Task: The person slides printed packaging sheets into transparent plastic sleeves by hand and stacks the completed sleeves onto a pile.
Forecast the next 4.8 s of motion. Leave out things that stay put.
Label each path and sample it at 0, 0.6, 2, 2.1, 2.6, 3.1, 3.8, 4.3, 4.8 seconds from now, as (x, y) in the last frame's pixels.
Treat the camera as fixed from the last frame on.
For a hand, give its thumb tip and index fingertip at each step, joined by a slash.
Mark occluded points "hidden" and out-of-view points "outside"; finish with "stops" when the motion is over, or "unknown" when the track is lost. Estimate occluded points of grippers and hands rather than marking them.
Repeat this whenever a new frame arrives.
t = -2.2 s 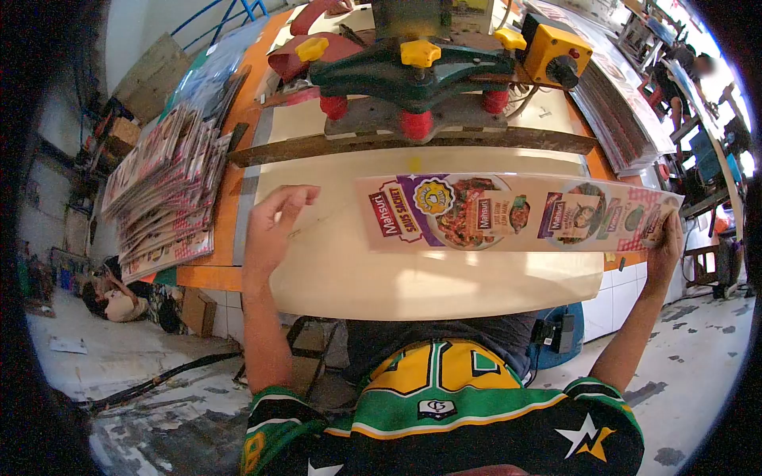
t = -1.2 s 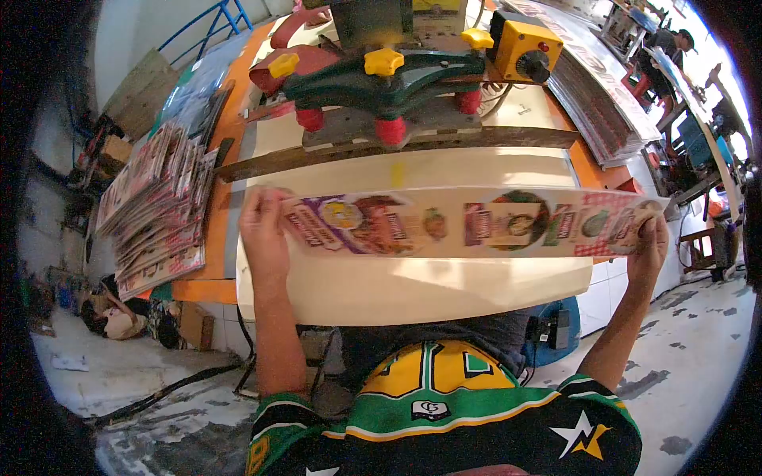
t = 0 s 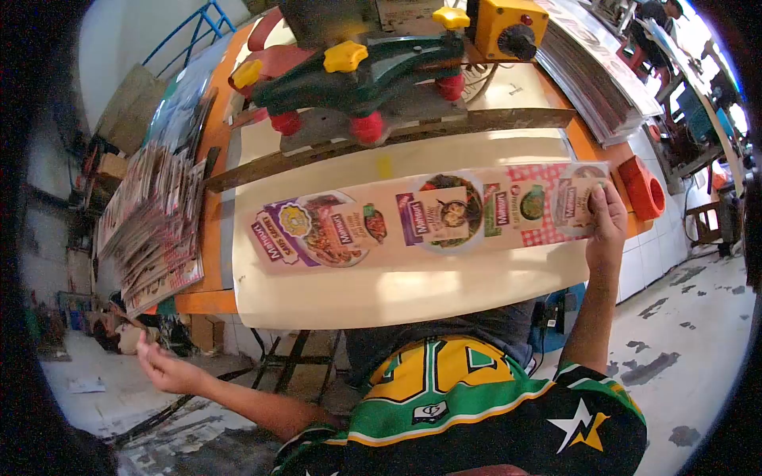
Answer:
printed Mahsuri sheet in clear sleeve: (426, 215) (393, 215) (382, 234) (384, 233) (382, 236) (381, 236) (391, 210) (384, 215) (384, 215)
left hand: (142, 346)/(135, 334) (233, 254)/(230, 244) (226, 246)/(221, 232) (225, 246)/(220, 232) (224, 246)/(218, 231) (217, 253)/(214, 240) (212, 261)/(208, 250) (232, 254)/(228, 244) (236, 251)/(232, 247)
right hand: (600, 190)/(588, 180) (570, 173)/(552, 161) (549, 186)/(527, 172) (550, 182)/(528, 171) (549, 179)/(531, 176) (548, 175)/(527, 176) (565, 170)/(543, 168) stops

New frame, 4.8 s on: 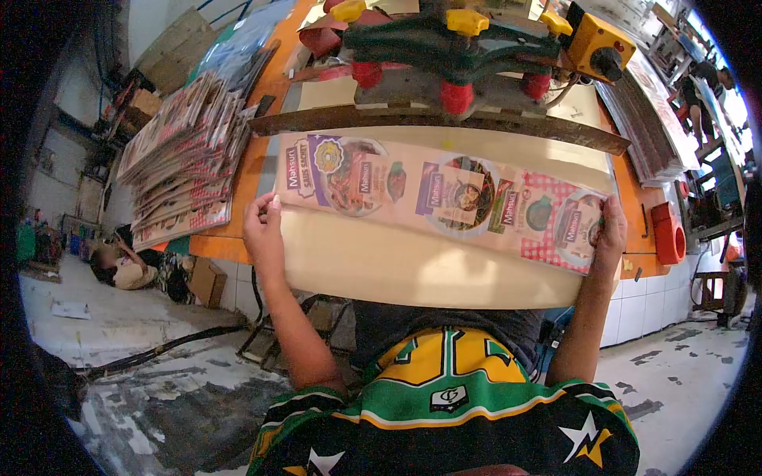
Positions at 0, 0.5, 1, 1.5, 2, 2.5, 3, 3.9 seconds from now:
printed Mahsuri sheet in clear sleeve: (446, 196) (437, 195) (432, 198) (431, 200) (436, 197) stops
left hand: (276, 201)/(272, 196) (244, 209)/(247, 206) (235, 209)/(234, 198) (243, 208)/(237, 198) stops
right hand: (613, 199)/(595, 193) (611, 198)/(593, 191) (592, 195)/(580, 203) (583, 199)/(575, 198) (579, 204)/(575, 194) (573, 207)/(574, 195) (580, 202)/(601, 188) (577, 203)/(593, 192)

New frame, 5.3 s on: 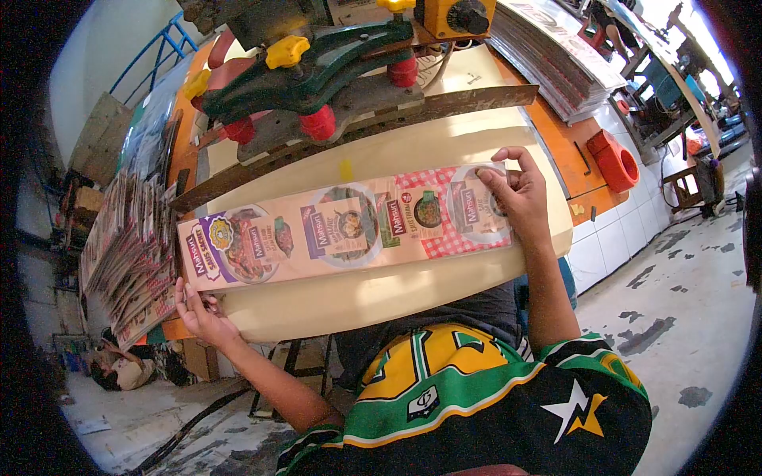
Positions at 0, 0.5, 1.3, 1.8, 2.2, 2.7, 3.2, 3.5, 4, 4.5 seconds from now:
printed Mahsuri sheet in clear sleeve: (336, 227) (336, 225) (181, 297) (80, 233) (105, 232) (108, 232) stops
left hand: (188, 287)/(179, 280) (208, 306)/(208, 287) (205, 335)/(191, 323) (74, 255)/(81, 255) (97, 246)/(109, 253) (96, 248)/(105, 259) (98, 243)/(94, 256) (97, 241)/(94, 253) (97, 243)/(91, 261) (94, 244)/(92, 262)
right hand: (488, 173)/(498, 158) (490, 171)/(498, 151) (444, 211)/(440, 196) (439, 220)/(436, 214) (438, 220)/(437, 222) stops

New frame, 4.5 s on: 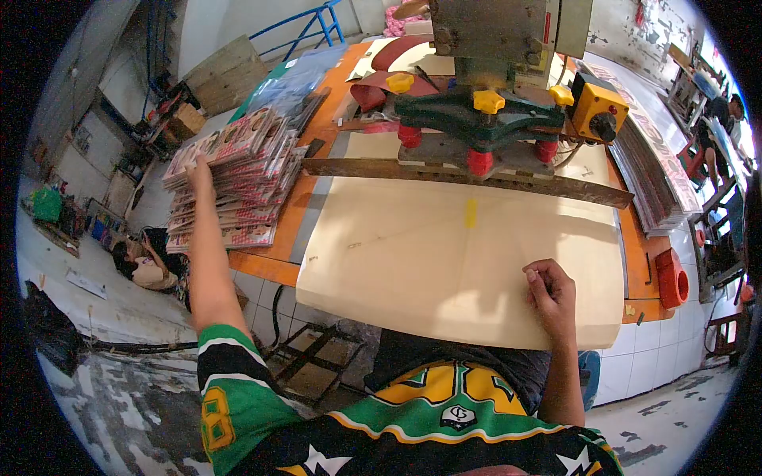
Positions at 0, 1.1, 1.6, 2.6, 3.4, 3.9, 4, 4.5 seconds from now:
printed Mahsuri sheet in clear sleeve: (668, 149) (668, 149) (668, 149) (668, 149) (673, 169) (705, 200) (707, 210) (676, 228)
left hand: (200, 150)/(186, 164) (469, 246)/(475, 241) (464, 249)/(471, 241) (480, 264)/(483, 252) (487, 269)/(492, 261) (492, 275)/(495, 267) (494, 276)/(498, 268) (463, 271)/(473, 253)
right hand: (531, 272)/(529, 275) (450, 354)/(441, 333) (438, 352)/(432, 330) (706, 218)/(702, 216) (702, 237)/(695, 229) (712, 314)/(710, 299) (712, 325)/(711, 309) (700, 332)/(701, 311)

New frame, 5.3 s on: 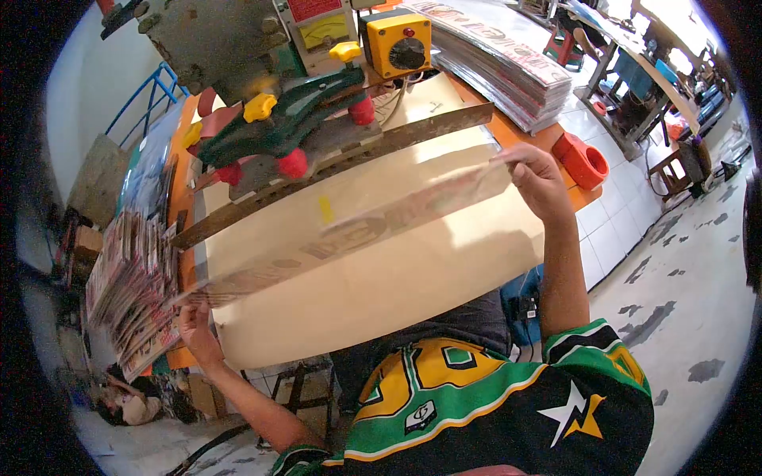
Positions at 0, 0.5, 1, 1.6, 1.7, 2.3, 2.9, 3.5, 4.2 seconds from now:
printed Mahsuri sheet in clear sleeve: (345, 237) (351, 256) (343, 256) (353, 251) stops
left hand: (202, 304)/(201, 304) (197, 300)/(192, 287) (194, 295)/(199, 280) (196, 281)/(207, 280) (199, 280)/(208, 281) (196, 280)/(205, 281) (189, 280)/(196, 277) (188, 277)/(197, 275) (197, 277)/(206, 282)
right hand: (517, 170)/(499, 159) (507, 171)/(489, 166) (488, 161)/(468, 164) (479, 160)/(466, 167) (480, 160)/(467, 167) (494, 155)/(474, 164) (487, 162)/(475, 168) (482, 162)/(477, 173) (479, 160)/(476, 168)

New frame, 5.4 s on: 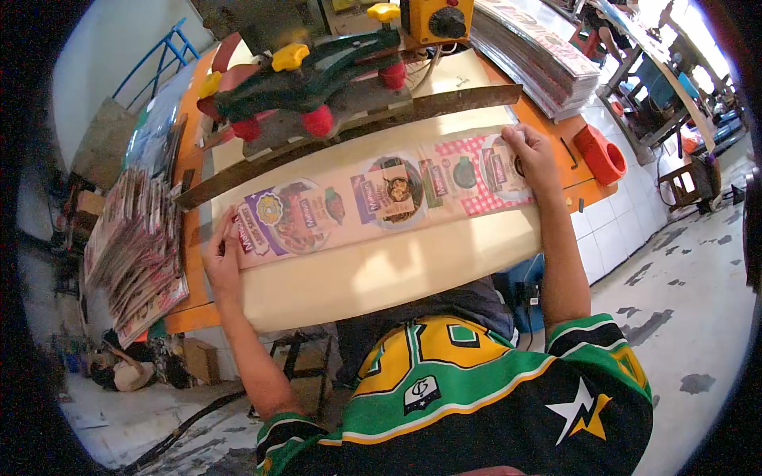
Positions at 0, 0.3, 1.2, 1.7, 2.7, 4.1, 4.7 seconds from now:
left hand: (235, 227)/(229, 208) (238, 225)/(235, 210) (235, 225)/(233, 213) (236, 235)/(229, 222) (236, 242)/(230, 228) (237, 239)/(231, 227) (238, 239)/(233, 223)
right hand: (507, 131)/(503, 139) (504, 131)/(499, 140) (508, 137)/(516, 124) (515, 148)/(519, 139) (509, 155)/(508, 146) (505, 144)/(505, 141) (503, 146)/(502, 140)

